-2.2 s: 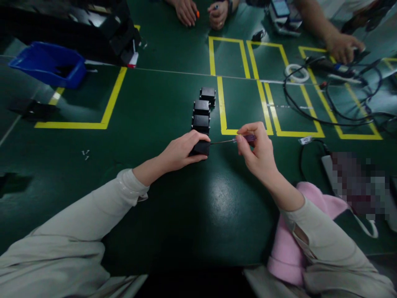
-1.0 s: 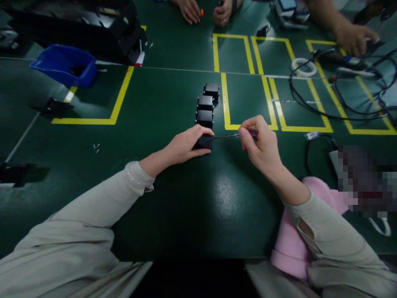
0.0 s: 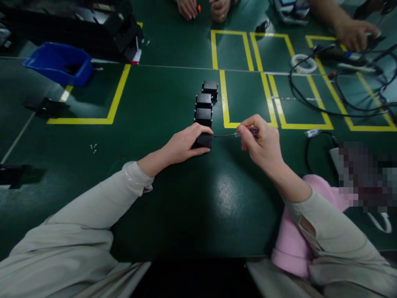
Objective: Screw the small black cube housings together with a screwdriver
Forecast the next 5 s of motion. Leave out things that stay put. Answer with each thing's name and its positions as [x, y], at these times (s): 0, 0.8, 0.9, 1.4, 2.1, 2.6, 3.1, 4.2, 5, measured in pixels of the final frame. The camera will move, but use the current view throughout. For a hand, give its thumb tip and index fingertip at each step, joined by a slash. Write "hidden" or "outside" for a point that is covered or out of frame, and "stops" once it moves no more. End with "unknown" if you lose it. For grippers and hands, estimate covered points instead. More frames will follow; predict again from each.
right hand: [238, 127]/[241, 133] [238, 127]/[241, 132] [240, 126]/[240, 128] [240, 125]/[240, 125] [238, 127]/[240, 131] [239, 127]/[239, 127] [239, 128]/[239, 125] [238, 127]/[238, 128] [239, 127]/[241, 129]

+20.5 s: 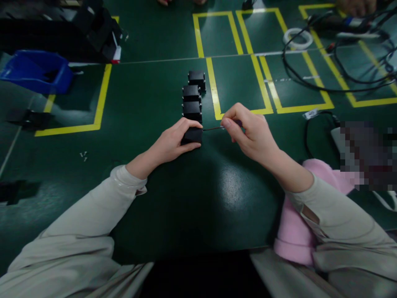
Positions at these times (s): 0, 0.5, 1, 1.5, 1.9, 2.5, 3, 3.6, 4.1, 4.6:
right hand: [223, 121]/[225, 128] [223, 121]/[225, 127] [227, 114]/[230, 125] [227, 112]/[231, 118] [226, 115]/[229, 118] [225, 117]/[228, 121] [226, 117]/[226, 119] [224, 118]/[229, 124] [225, 116]/[228, 120] [226, 116]/[226, 118]

